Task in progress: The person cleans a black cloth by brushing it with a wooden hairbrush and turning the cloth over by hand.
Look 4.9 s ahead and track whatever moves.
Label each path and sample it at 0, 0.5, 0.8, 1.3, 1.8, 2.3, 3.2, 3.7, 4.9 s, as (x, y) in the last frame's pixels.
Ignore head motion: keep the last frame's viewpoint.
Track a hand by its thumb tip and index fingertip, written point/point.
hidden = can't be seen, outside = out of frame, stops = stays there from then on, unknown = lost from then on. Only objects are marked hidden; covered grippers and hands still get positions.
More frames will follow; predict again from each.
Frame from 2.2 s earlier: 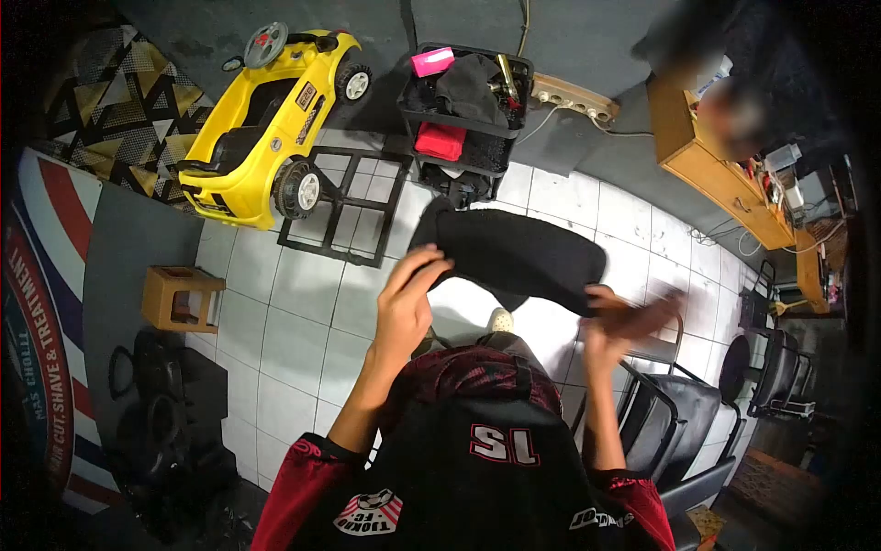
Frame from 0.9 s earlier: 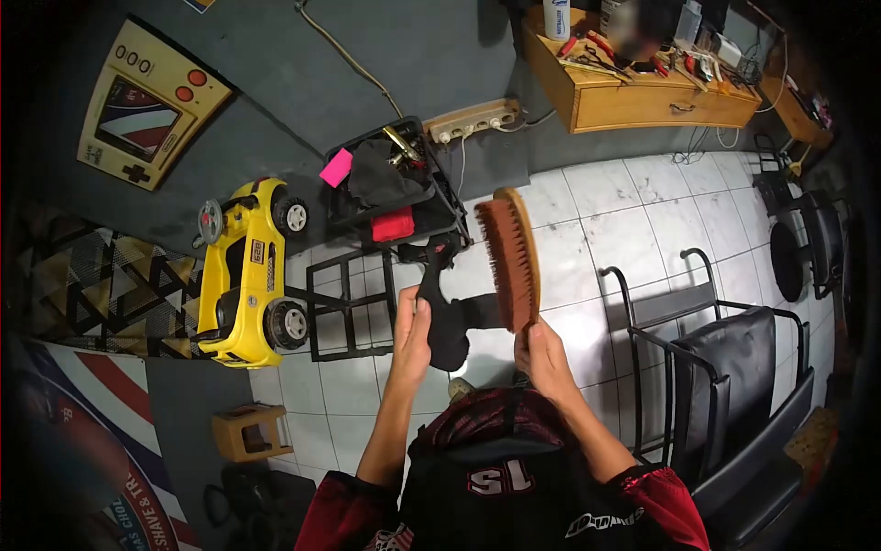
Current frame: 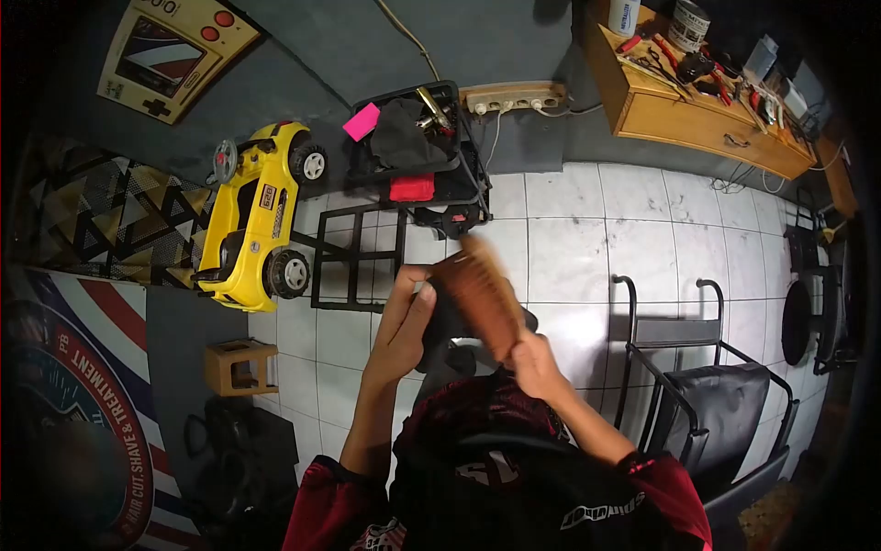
black cloth: (443, 320) (367, 316) (416, 324) (387, 326) (419, 350) (430, 329) (401, 357) (422, 349) (387, 360)
wooden hairbrush: (485, 303) (540, 340) (500, 246) (512, 326) (420, 308) (531, 333) (519, 335) (445, 320) (509, 335)
left hand: (426, 286)/(436, 274) (272, 278)/(271, 257) (375, 287)/(378, 281) (301, 311)/(308, 301) (396, 311)/(404, 304) (333, 315)/(344, 306) (325, 323)/(330, 304) (380, 309)/(377, 292) (357, 387)/(303, 307)
right hand: (508, 341)/(496, 335) (536, 359)/(545, 373) (516, 293)/(503, 322) (522, 337)/(533, 347) (460, 343)/(462, 367) (531, 339)/(538, 362) (516, 350)/(525, 358) (470, 358)/(473, 353) (508, 348)/(520, 353)

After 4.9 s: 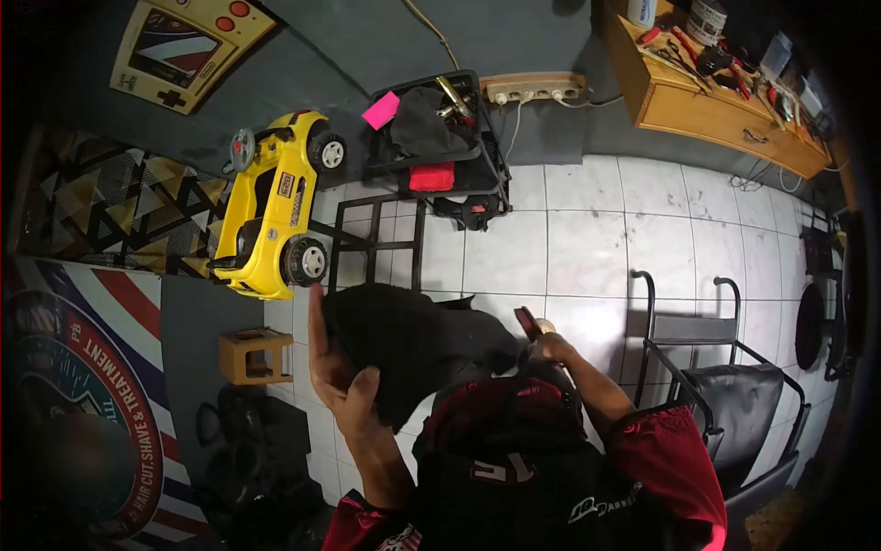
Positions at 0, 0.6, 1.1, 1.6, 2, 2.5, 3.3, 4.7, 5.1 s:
black cloth: (410, 344) (443, 353) (422, 329) (381, 309) (362, 295) (375, 325) (386, 318) (369, 290) (404, 303)
wooden hairbrush: (529, 326) (446, 312) (527, 290) (438, 320) (472, 295) (432, 317) (526, 291) (481, 311) (520, 283)
left hand: (378, 372)/(323, 289) (429, 393)/(352, 287) (408, 377)/(326, 280) (391, 325)/(314, 281) (399, 314)/(287, 281) (374, 331)/(310, 283) (344, 328)/(300, 261) (357, 314)/(271, 248) (375, 323)/(317, 248)
right hand: (527, 340)/(539, 345) (483, 336)/(491, 333) (537, 309)/(538, 332) (485, 362)/(492, 369) (511, 342)/(505, 355) (485, 364)/(488, 374) (537, 316)/(539, 325) (503, 332)/(507, 333) (536, 311)/(534, 324)

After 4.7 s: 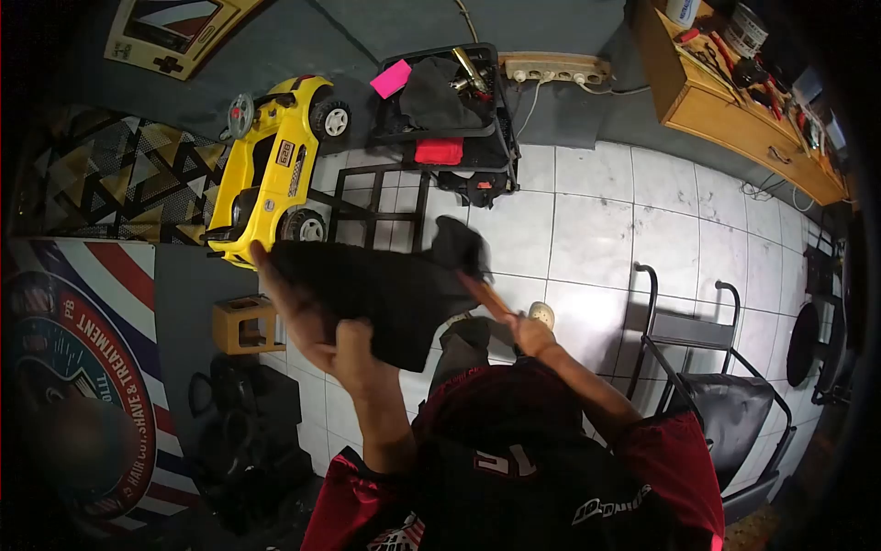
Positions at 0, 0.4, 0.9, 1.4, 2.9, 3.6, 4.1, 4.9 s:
black cloth: (379, 296) (415, 307) (388, 342) (413, 339) (425, 334) (434, 324) (455, 312) (455, 310)
wooden hairbrush: (486, 298) (529, 272) (475, 304) (501, 250) (509, 293) (469, 296) (530, 235) (509, 262)
left hand: (364, 324)/(265, 244) (382, 329)/(318, 240) (362, 390)/(284, 275) (384, 386)/(335, 275) (353, 344)/(333, 284) (397, 347)/(352, 243) (406, 347)/(371, 255) (423, 349)/(358, 239)
right hand: (507, 322)/(510, 323) (544, 304)/(539, 316) (500, 327)/(514, 324) (520, 306)/(509, 324) (523, 312)/(533, 311) (498, 325)/(506, 311) (532, 290)/(529, 297) (530, 298)/(532, 318)

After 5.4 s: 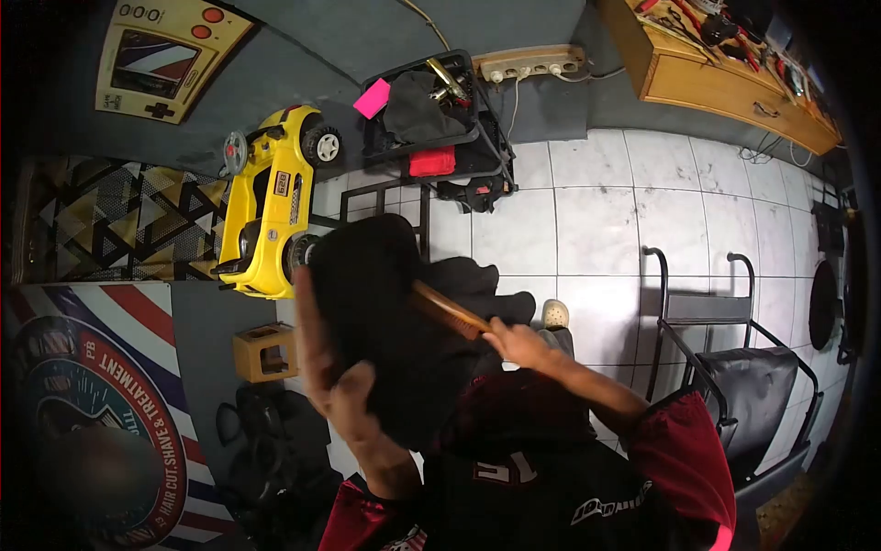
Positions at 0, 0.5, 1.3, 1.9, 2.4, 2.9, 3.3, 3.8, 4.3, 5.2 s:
black cloth: (396, 331) (394, 322) (413, 330) (451, 346) (467, 343) (395, 357) (381, 371) (403, 336) (360, 348) (289, 361)
wooden hairbrush: (452, 311) (535, 247) (572, 314) (486, 295) (537, 259) (461, 302) (549, 304) (421, 319) (508, 276) (490, 296)
left hand: (368, 370)/(303, 272) (349, 378)/(298, 290) (356, 386)/(340, 283) (394, 360)/(385, 347) (428, 352)/(413, 308) (318, 362)/(302, 336) (288, 359)/(290, 336) (317, 343)/(324, 319) (290, 359)/(280, 338) (240, 348)/(253, 346)
right hand: (490, 336)/(501, 330) (543, 292)/(536, 306) (567, 309)/(563, 320) (511, 320)/(523, 320) (547, 303)/(541, 325) (492, 326)/(504, 321) (553, 327)/(556, 330) (468, 352)/(473, 341) (515, 310)/(519, 319) (490, 326)/(507, 327)

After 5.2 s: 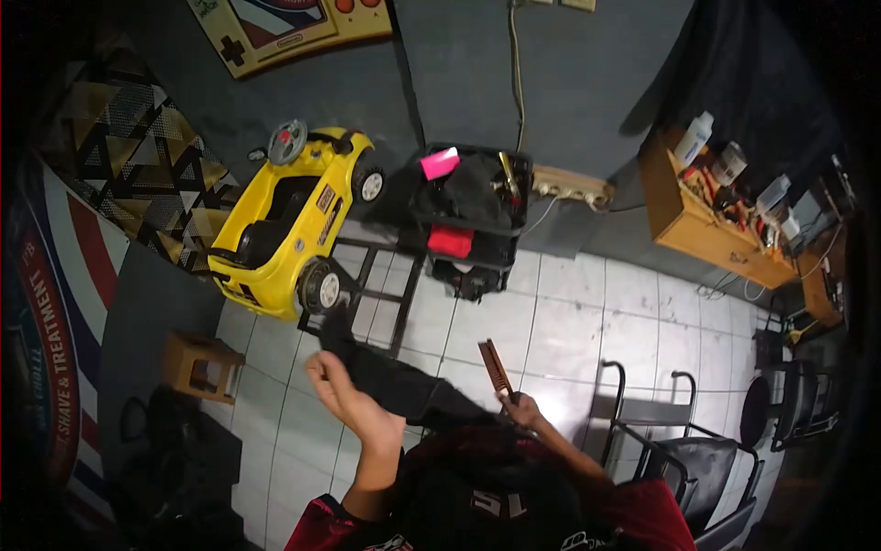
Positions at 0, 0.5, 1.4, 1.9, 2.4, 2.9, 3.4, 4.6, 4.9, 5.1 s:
black cloth: (399, 386) (401, 395) (454, 431) (463, 382) (473, 354) (477, 379) (462, 418) (497, 406) (472, 380) (474, 388)
wooden hairbrush: (497, 373) (416, 357) (520, 397) (611, 300) (510, 416) (688, 368) (549, 391) (553, 330) (504, 366) (478, 370)
left hand: (326, 355)/(341, 358) (389, 382)/(383, 393) (398, 421)/(388, 414) (394, 333)/(410, 324) (418, 444)/(425, 439) (392, 365)/(403, 344) (404, 433)/(413, 430) (486, 435)/(468, 426) (481, 393)/(487, 394) (476, 402)/(483, 408)
right hand: (495, 400)/(505, 404) (412, 431)/(428, 407) (517, 453)/(521, 445) (581, 357)/(581, 356) (534, 436)/(536, 433) (608, 377)/(605, 365) (538, 433)/(536, 433) (525, 378)/(520, 373) (483, 409)/(492, 398) (492, 419)/(500, 403)

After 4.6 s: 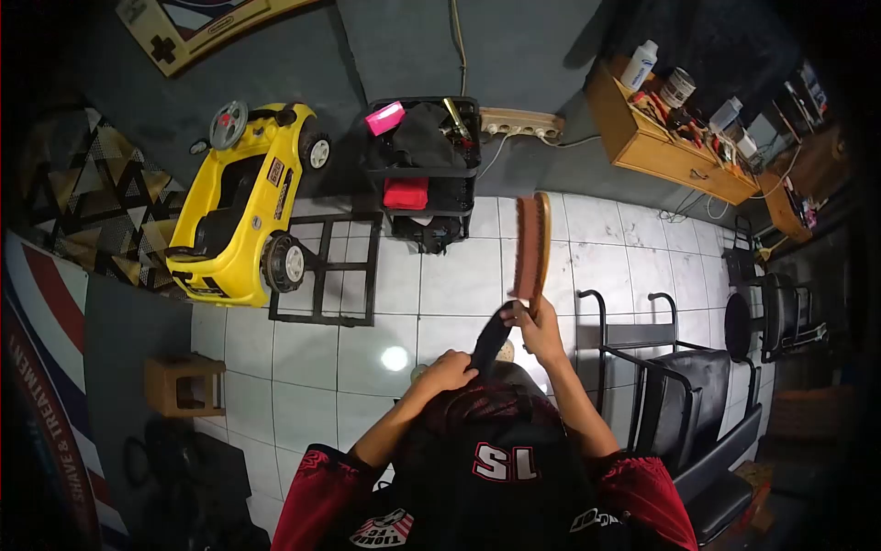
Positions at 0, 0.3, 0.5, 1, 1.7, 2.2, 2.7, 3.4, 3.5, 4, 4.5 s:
black cloth: (491, 340) (461, 318) (465, 326) (474, 360) (477, 341) (452, 290) (469, 351) (440, 330) (430, 314) (477, 324) (467, 310)
wooden hairbrush: (533, 251) (491, 295) (464, 307) (489, 315) (525, 268) (554, 283) (482, 325) (564, 267) (579, 247) (531, 339) (670, 234)
left hand: (486, 374)/(465, 370) (472, 330)/(478, 331) (470, 339)/(478, 345) (445, 362)/(453, 347) (402, 326)/(422, 312) (448, 363)/(464, 348) (488, 374)/(493, 363) (387, 330)/(388, 323) (363, 296)/(371, 284) (418, 390)/(431, 383) (362, 286)/(379, 255)
right hand: (515, 304)/(509, 301) (480, 343)/(485, 331) (490, 355)/(493, 337) (513, 363)/(523, 352) (555, 309)/(553, 302) (515, 336)/(520, 305) (500, 371)/(494, 360) (535, 309)/(534, 308) (547, 272)/(546, 271) (546, 370)/(543, 377) (611, 274)/(607, 264)

